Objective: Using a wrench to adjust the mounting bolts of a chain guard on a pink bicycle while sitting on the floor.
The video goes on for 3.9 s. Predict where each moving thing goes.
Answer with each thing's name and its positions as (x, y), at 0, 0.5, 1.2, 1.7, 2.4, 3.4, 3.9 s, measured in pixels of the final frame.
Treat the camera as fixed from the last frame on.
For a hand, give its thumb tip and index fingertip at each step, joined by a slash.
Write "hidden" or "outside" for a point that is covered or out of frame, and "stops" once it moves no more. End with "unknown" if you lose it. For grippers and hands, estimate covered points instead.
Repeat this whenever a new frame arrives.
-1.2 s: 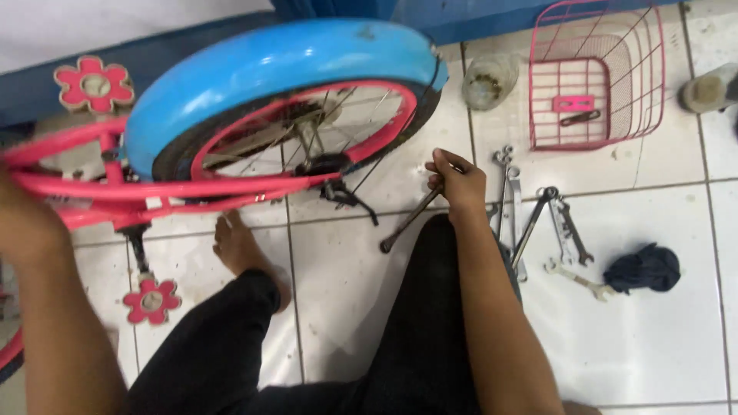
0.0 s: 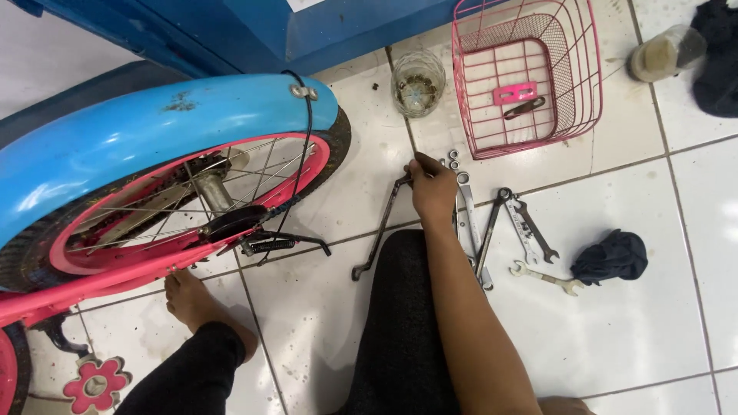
pink bicycle with blue fender: (144, 213) (141, 211) (136, 226) (150, 207) (137, 225) (86, 253) (157, 207)
black kickstand: (280, 242) (280, 242) (280, 242) (280, 242) (271, 237) (284, 288) (439, 176)
left hand: (183, 286)/(178, 274) (184, 269)/(183, 267) (188, 254)/(186, 251) (188, 276)/(187, 274) outside outside (36, 275)/(31, 271)
right hand: (414, 163)/(416, 154) (463, 164)/(447, 150) (451, 151)/(440, 137) (396, 187)/(391, 175) (243, 267)/(264, 233) (263, 316)/(276, 317) (419, 198)/(445, 185)

